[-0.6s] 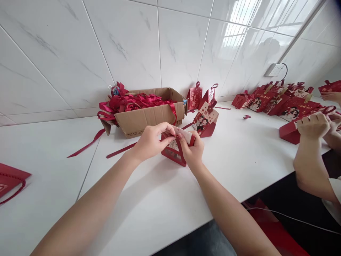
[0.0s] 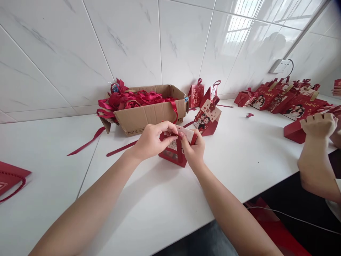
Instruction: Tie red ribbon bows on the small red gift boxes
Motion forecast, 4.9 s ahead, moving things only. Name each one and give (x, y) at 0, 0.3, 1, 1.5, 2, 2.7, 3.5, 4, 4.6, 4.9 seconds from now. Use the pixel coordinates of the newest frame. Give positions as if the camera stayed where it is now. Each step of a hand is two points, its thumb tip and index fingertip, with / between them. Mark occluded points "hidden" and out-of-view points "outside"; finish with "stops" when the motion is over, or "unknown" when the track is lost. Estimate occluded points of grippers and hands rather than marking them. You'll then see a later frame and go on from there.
red satin ribbon: (178, 142) (178, 142) (178, 143) (175, 141) (173, 140) (173, 139) (170, 141) (172, 138) (177, 137) (179, 139)
left hand: (177, 137)/(178, 134) (176, 136)/(178, 134) (173, 134)/(179, 139) (171, 133)/(175, 134) (170, 132)/(174, 133) (171, 131)/(176, 132) (167, 135)/(171, 136) (172, 135)/(171, 135) (175, 132)/(170, 133) (175, 133)/(171, 134)
right hand: (181, 134)/(184, 138) (181, 133)/(185, 138) (180, 133)/(184, 138) (178, 135)/(184, 138) (176, 135)/(180, 136) (177, 137)/(180, 138) (175, 142)/(174, 140) (178, 144)/(176, 142) (182, 155)/(193, 154) (187, 153)/(193, 157)

